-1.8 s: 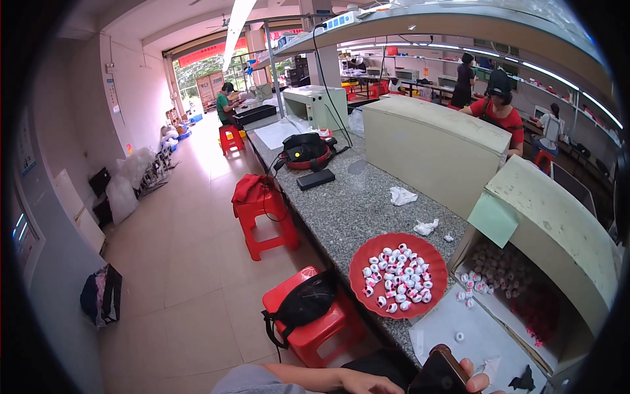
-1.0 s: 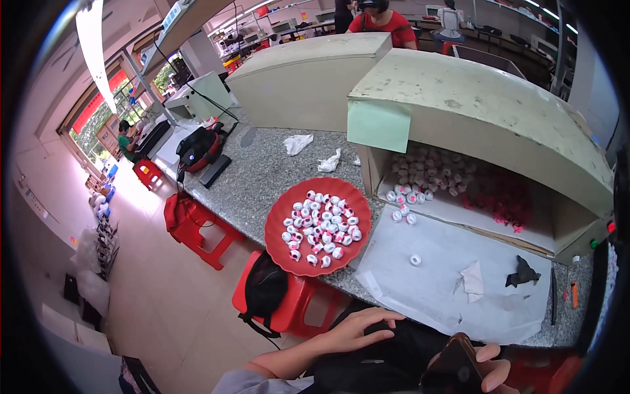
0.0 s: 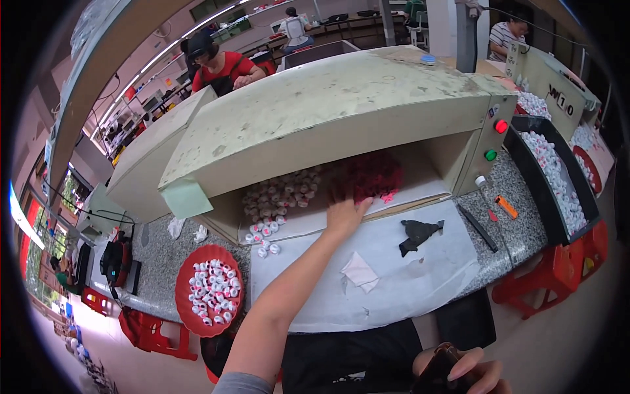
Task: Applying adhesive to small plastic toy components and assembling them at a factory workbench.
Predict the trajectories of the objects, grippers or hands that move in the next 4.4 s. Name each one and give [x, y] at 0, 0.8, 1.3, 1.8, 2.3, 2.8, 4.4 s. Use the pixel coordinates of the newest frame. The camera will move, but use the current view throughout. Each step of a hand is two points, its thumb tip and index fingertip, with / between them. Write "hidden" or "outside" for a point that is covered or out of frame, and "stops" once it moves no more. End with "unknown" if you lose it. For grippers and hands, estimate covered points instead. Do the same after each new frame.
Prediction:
smartphone in a brown case: [442, 370] [479, 342] [461, 356] [479, 331] [476, 332] [483, 335] hidden
left hand: [369, 203]/[350, 181] [357, 169]/[349, 155] [403, 194]/[392, 161] [365, 150]/[356, 138] [377, 157]/[371, 142] [416, 176]/[408, 165] [365, 213]/[364, 187]
right hand: outside [532, 385]/[542, 372] outside [525, 381]/[537, 369] [522, 383]/[532, 375] [527, 391]/[538, 374] unknown

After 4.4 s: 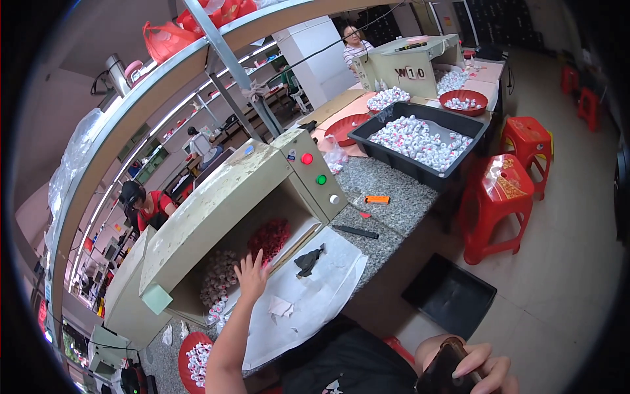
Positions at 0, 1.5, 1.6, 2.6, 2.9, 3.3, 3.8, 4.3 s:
smartphone in a brown case: [446, 367] [353, 389] [348, 387] [229, 347] [226, 343] [227, 339] [235, 336] [240, 335]
white and pink plastic toy piece: hidden [247, 333] [248, 334] [235, 313] [236, 315] [234, 316] [234, 315] [234, 323]
left hand: [270, 267]/[260, 251] [255, 335]/[244, 321] [257, 336]/[247, 324] [241, 314]/[231, 310] [242, 314]/[234, 313] [241, 315]/[234, 315] [241, 314]/[234, 310] [227, 306]/[213, 304]
right hand: outside outside outside [257, 334]/[232, 315] [253, 327]/[227, 309] [253, 324]/[229, 307] [264, 326]/[238, 306] [269, 329]/[245, 311]

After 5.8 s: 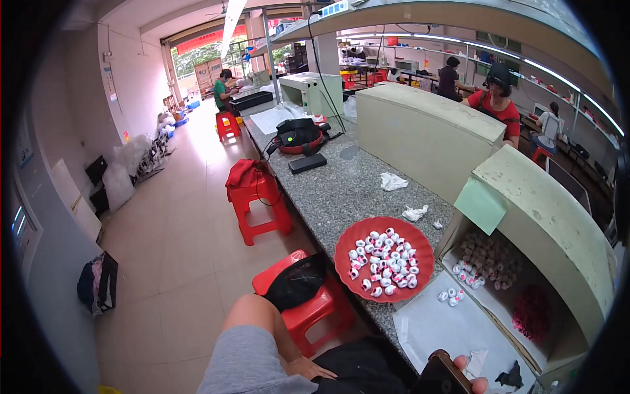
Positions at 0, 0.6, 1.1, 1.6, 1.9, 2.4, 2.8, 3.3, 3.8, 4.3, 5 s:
smartphone in a brown case: [441, 375] [445, 353] [451, 359] [449, 355] [454, 358] outside outside outside outside [472, 345] [448, 348]
right hand: outside outside outside outside/[507, 387] outside/[508, 383] unknown

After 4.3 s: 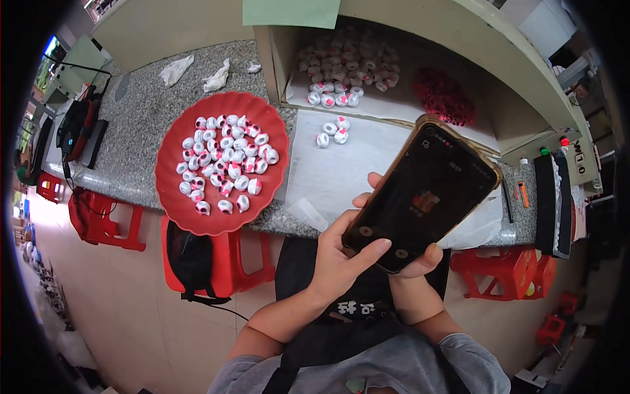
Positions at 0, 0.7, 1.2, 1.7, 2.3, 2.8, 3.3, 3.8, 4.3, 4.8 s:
smartphone in a brown case: [421, 195] [391, 216] [382, 222] [387, 223] [384, 220] [376, 220] hidden hidden hidden hidden
left hand: [384, 245]/[374, 210] [334, 242]/[363, 213] [325, 256]/[358, 218] [343, 264]/[362, 222] [338, 256]/[361, 220] [324, 249]/[360, 216] unknown
right hand: [440, 243]/[395, 166] [435, 245]/[385, 191] [392, 293]/[422, 217] [392, 287]/[423, 221] [391, 286]/[418, 218] [377, 288]/[427, 242] unknown

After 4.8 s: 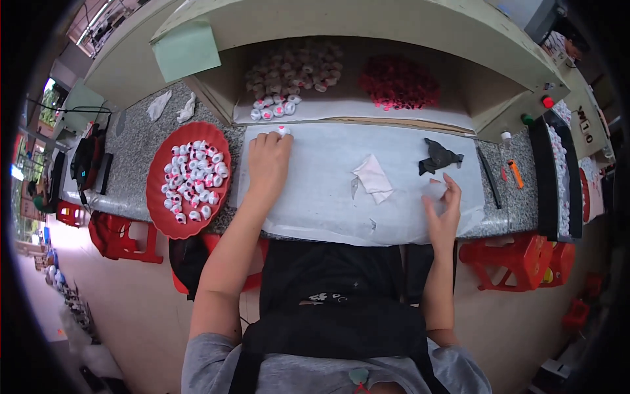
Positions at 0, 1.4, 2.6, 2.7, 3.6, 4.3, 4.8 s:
white and pink plastic toy piece: hidden [334, 203] [335, 207] [332, 208] [299, 177] stops
translucent glue bottle: [436, 191] [365, 218] [363, 226] [365, 230] [447, 197] [426, 194] [418, 199]
black scrap of cloth: [439, 157] [439, 157] [439, 157] [439, 157] [439, 158] [428, 161] [423, 166]
left hand: [286, 151]/[288, 138] [335, 215]/[331, 191] [335, 221]/[333, 195] [334, 222]/[332, 197] [432, 155]/[421, 151] [412, 175]/[414, 175] [405, 179]/[406, 180]
right hand: [431, 199]/[449, 178] [366, 253]/[397, 227] [365, 257]/[395, 237] [364, 263]/[396, 238] [439, 196]/[441, 184] [421, 188]/[412, 186] [412, 193]/[403, 194]

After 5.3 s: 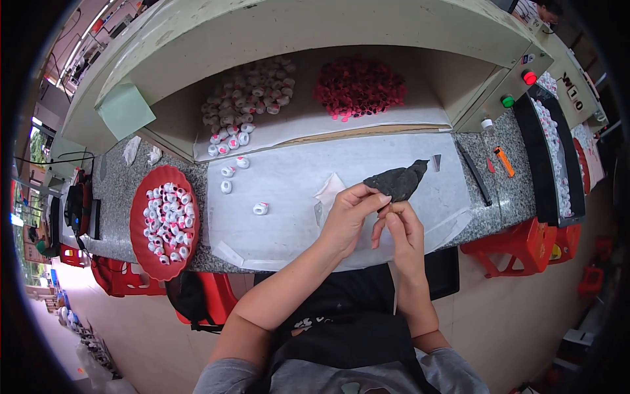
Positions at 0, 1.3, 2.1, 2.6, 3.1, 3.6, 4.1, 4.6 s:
translucent glue bottle: [391, 224] [330, 246] [424, 218] [422, 203] [420, 211] [395, 229] [335, 237] [336, 224]
black scrap of cloth: [398, 181] [380, 182] [408, 180] [412, 180] [414, 182] [414, 176] stops
left hand: [383, 197]/[384, 198] [288, 226]/[288, 212] [402, 172]/[394, 171] [408, 171]/[412, 176] [415, 171]/[413, 175] [274, 194]/[270, 184] [266, 217]/[256, 205] [271, 220]/[267, 196]
right hand: [390, 215]/[382, 218] [327, 250]/[325, 215] [417, 216]/[425, 196] [420, 202]/[428, 182] [418, 207]/[425, 188] [393, 226]/[398, 204] [333, 235]/[329, 213] [334, 238]/[343, 201]

